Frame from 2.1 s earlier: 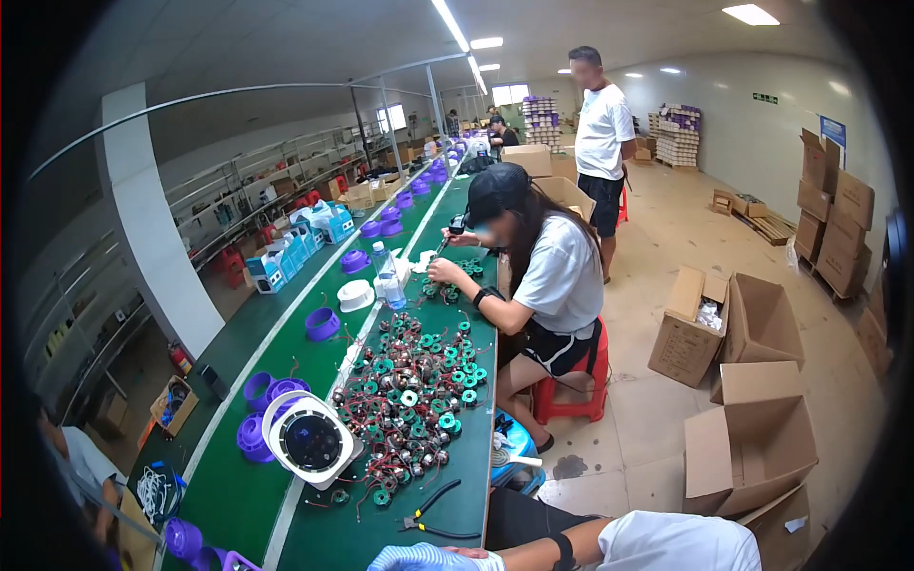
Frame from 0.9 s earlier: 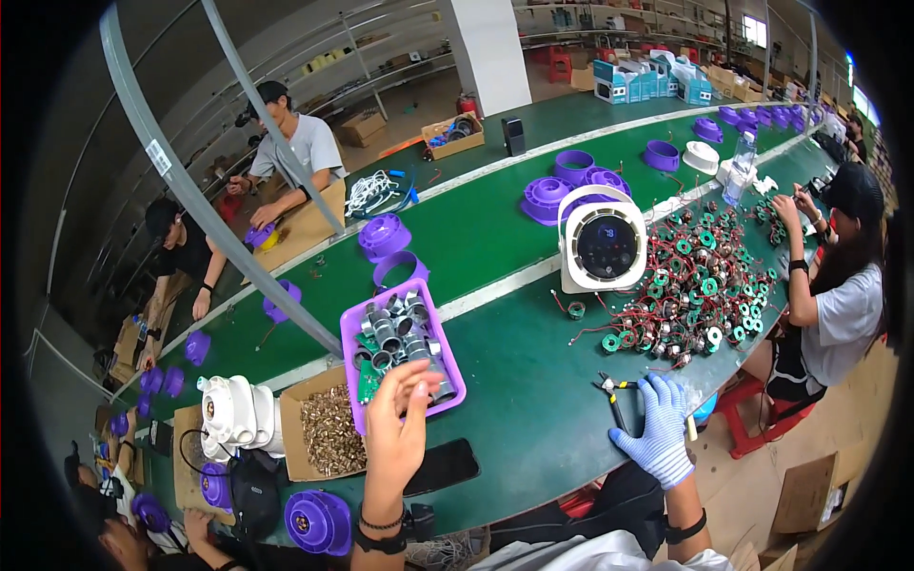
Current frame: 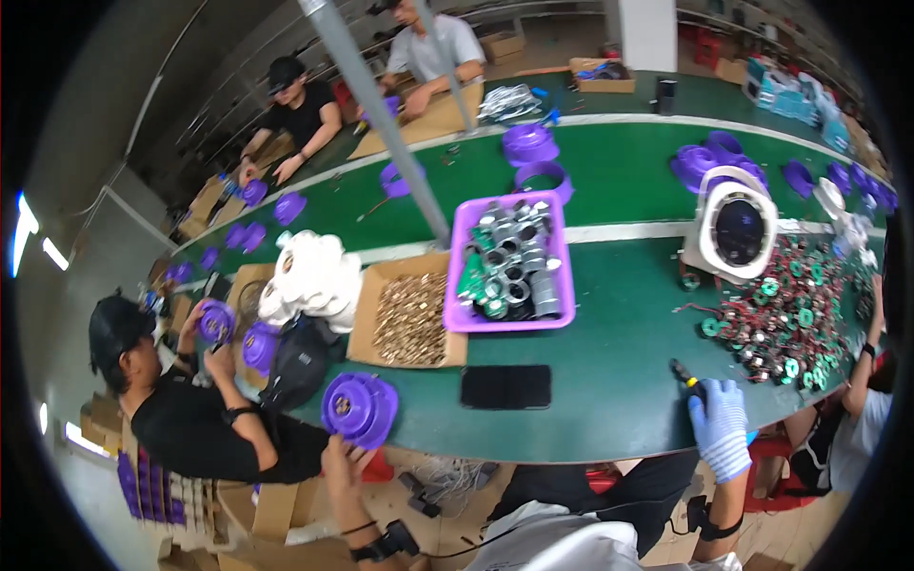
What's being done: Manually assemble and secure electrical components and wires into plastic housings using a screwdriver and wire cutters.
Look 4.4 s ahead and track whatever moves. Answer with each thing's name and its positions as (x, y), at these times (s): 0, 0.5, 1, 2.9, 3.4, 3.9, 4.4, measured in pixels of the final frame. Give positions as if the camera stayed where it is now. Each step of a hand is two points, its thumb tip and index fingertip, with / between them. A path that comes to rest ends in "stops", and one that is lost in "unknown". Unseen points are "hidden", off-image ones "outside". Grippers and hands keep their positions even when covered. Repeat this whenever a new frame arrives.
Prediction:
yellow and black wire cutters: (690, 381) (697, 377) (688, 400) (651, 366) (658, 368) (677, 380) (671, 369)
purple plastic housing: (358, 408) (425, 393) (632, 307) (649, 307) (661, 315) (675, 315) (678, 314)
small metal socket with red wires: (341, 405) (413, 420) (635, 326) (643, 334) (654, 338) (670, 342) (669, 336)
left hand: (333, 431)/(348, 427) (359, 386)/(368, 344) (623, 286)/(647, 248) (674, 311)/(684, 275) (690, 317)/(702, 285) (704, 319)/(714, 287) (709, 317)/(715, 287)
right hand: (698, 406)/(709, 388) (683, 403)/(702, 386) (653, 421)/(652, 408) (633, 380)/(638, 374) (641, 374)/(641, 373) (645, 381)/(648, 384) (654, 385)/(660, 378)

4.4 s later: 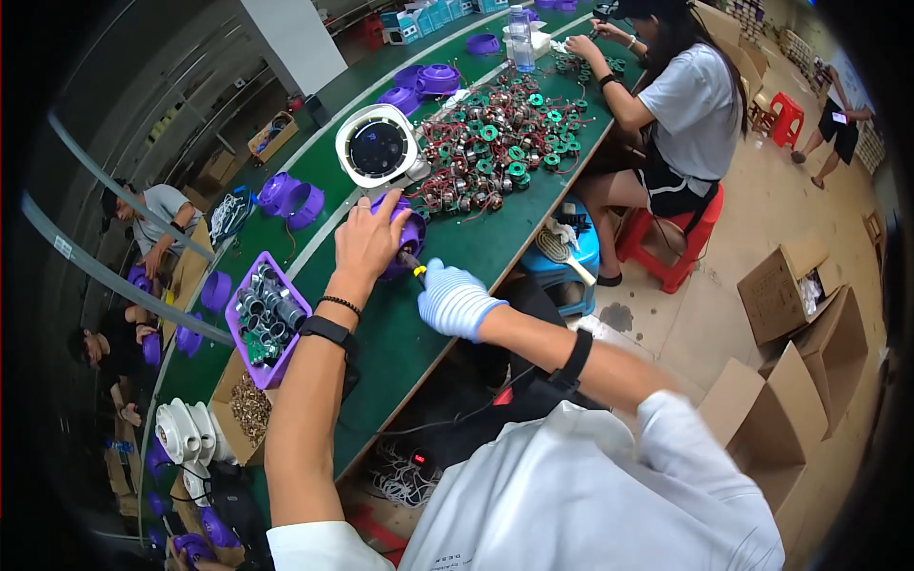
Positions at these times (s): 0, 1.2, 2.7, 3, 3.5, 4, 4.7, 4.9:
yellow and black wire cutters: (418, 270) (518, 281) (570, 179) (565, 166) (565, 156) (451, 284) (465, 281) (460, 281)
purple plastic housing: (400, 236) (327, 230) (330, 213) (327, 213) (319, 229) (273, 207) (331, 162) (331, 162)
small metal socket with red wires: (406, 254) (489, 252) (553, 179) (552, 163) hidden hidden hidden hidden
small metal socket with red wires: hidden hidden hidden hidden hidden (250, 208) (270, 211) (274, 212)
left hand: (408, 214)/(395, 194) (329, 246)/(317, 226) (333, 253)/(320, 231) (333, 251)/(319, 229) (344, 253)/(326, 226) (276, 211)/(264, 222) (277, 220)/(271, 203) (278, 222)/(273, 213)
right hand: (431, 292)/(434, 284) (512, 300)/(512, 287) (586, 188)/(579, 169) (576, 170)/(570, 158) (575, 174)/(566, 140) (464, 302)/(455, 270) (479, 309)/(467, 276) (479, 310)/(468, 276)

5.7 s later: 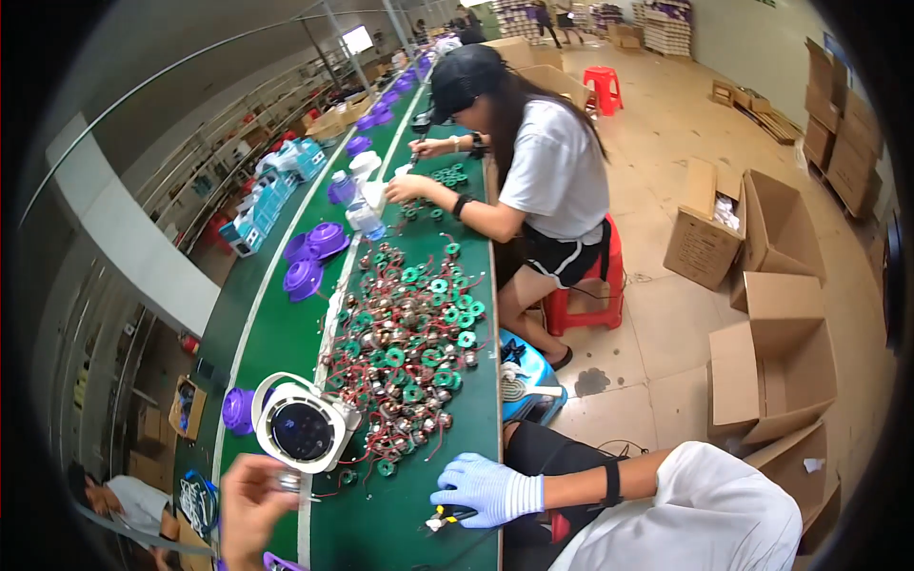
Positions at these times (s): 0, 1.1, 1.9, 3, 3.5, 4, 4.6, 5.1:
yellow and black wire cutters: (447, 517) (438, 503) stops
small metal socket with red wires: (290, 482) (536, 503) (478, 518) (409, 384) hidden hidden hidden hidden
left hand: (297, 499)/(278, 467) (539, 516)/(526, 494) (486, 530)/(469, 513) (435, 553)/(418, 545) outside unknown
right hand: (462, 520)/(435, 499) (532, 475)/(517, 477) (517, 357)/(511, 361) (433, 381)/(407, 373) (463, 398)/(437, 382) (488, 413)/(460, 397) (519, 428)/(503, 416) (487, 480)/(435, 454)

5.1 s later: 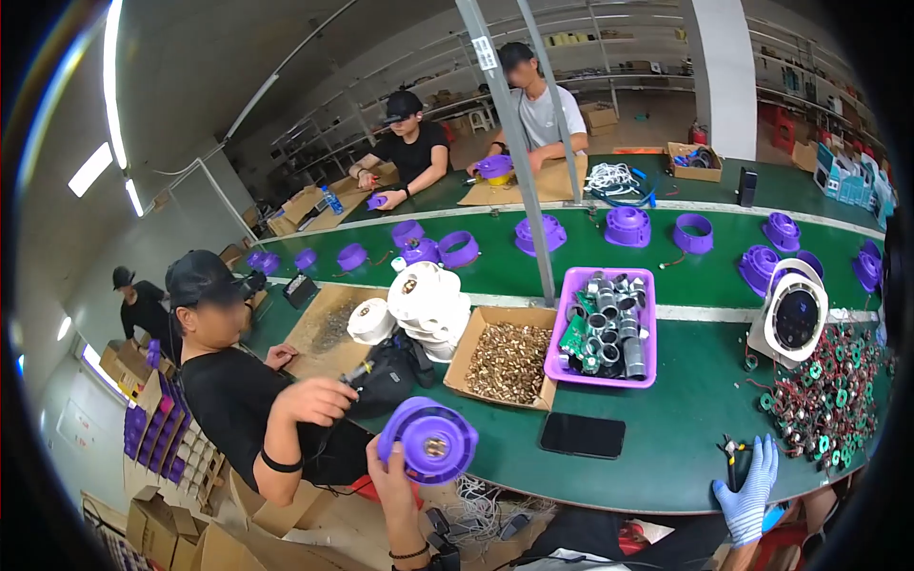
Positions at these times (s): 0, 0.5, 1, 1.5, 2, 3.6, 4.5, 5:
yellow and black wire cutters: (735, 453) (739, 458) (735, 442) (693, 435) (694, 417) (692, 432) (702, 436) (693, 423)
purple plastic housing: (428, 441) (684, 401) (658, 367) (662, 366) (662, 368) (689, 372) (708, 388) (708, 381)
small metal socket with red wires: (434, 448) (680, 429) (673, 391) (662, 388) (672, 391) (678, 396) (688, 400) (685, 384)
left hand: (387, 442)/(383, 433) (699, 366)/(688, 358) (722, 333)/(696, 336) (722, 328)/(691, 334) (720, 332)/(702, 328) (742, 326)/(722, 327) (733, 398)/(743, 377) (742, 386)/(738, 342)
right hand: (724, 489)/(763, 441) (733, 488)/(757, 462) (712, 463)/(704, 462) (675, 455)/(672, 468) (679, 435)/(674, 451) (667, 439)/(662, 453) (685, 433)/(680, 448) (681, 440)/(684, 438)

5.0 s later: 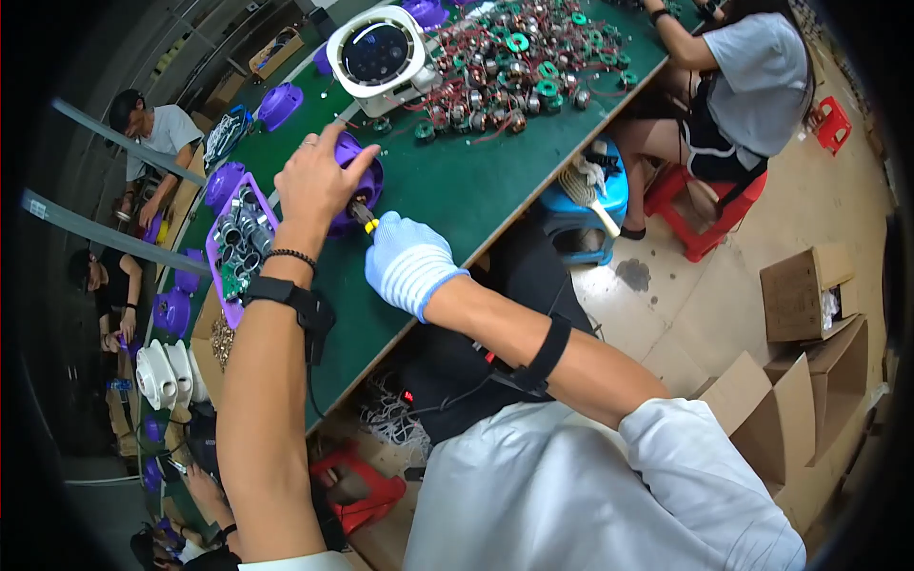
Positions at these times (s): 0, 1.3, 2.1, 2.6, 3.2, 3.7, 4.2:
yellow and black wire cutters: (370, 224) (520, 183) (477, 196) (454, 203) (454, 205) (465, 202) (471, 196)
purple plastic housing: (356, 183) (326, 188) (325, 185) (327, 151) (316, 102) stops
small metal socket with red wires: (356, 206) (474, 160) hidden hidden hidden hidden hidden
small metal socket with red wires: hidden hidden hidden hidden (280, 106) (263, 127) (246, 173)
left hand: (376, 152)/(339, 132) (328, 158)/(302, 154) (331, 157)/(302, 152) (302, 120)/(287, 134) (292, 112)/(290, 107) (240, 123)/(241, 125) (232, 187)/(230, 185)
right hand: (378, 246)/(391, 240) (509, 191)/(529, 188) (501, 78)/(503, 52) (462, 210)/(465, 187) (464, 215)/(456, 184) (469, 213)/(460, 178) (474, 207)/(469, 181)

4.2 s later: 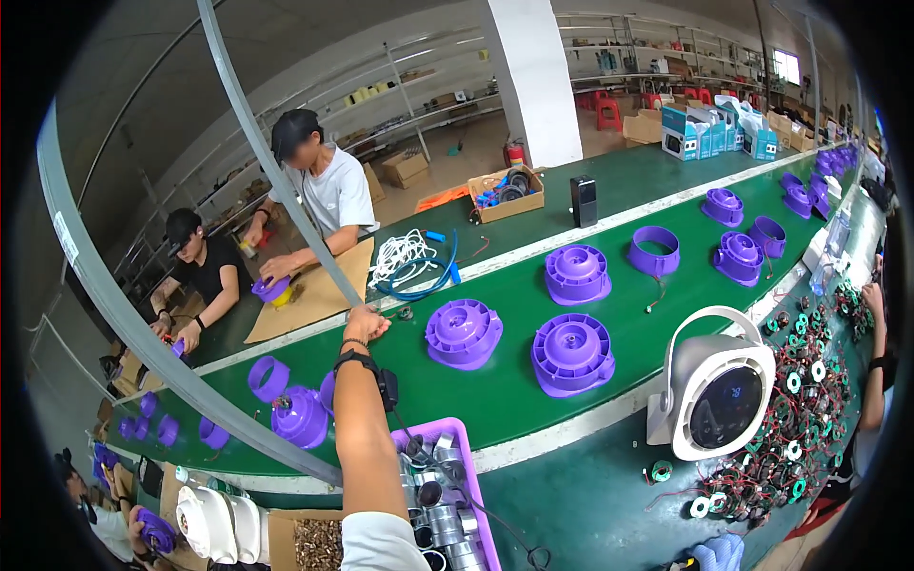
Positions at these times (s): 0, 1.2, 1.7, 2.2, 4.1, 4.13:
yellow and black wire cutters: (685, 564) (650, 545) (641, 545) (654, 546) (645, 545) (644, 546)
small metal socket with red wires: (403, 313) (763, 386) (808, 295) hidden (824, 351) (822, 354)
left hand: (380, 318)/(378, 312) (779, 364)/(783, 352) (811, 286)/(812, 283) (801, 384)/(797, 376) (830, 355)/(819, 353) (826, 357)/(818, 353)
right hand: outside/(693, 552) (649, 557)/(667, 534) (640, 558)/(658, 534) (650, 563)/(666, 548) (643, 557)/(661, 535) (642, 558)/(660, 535)

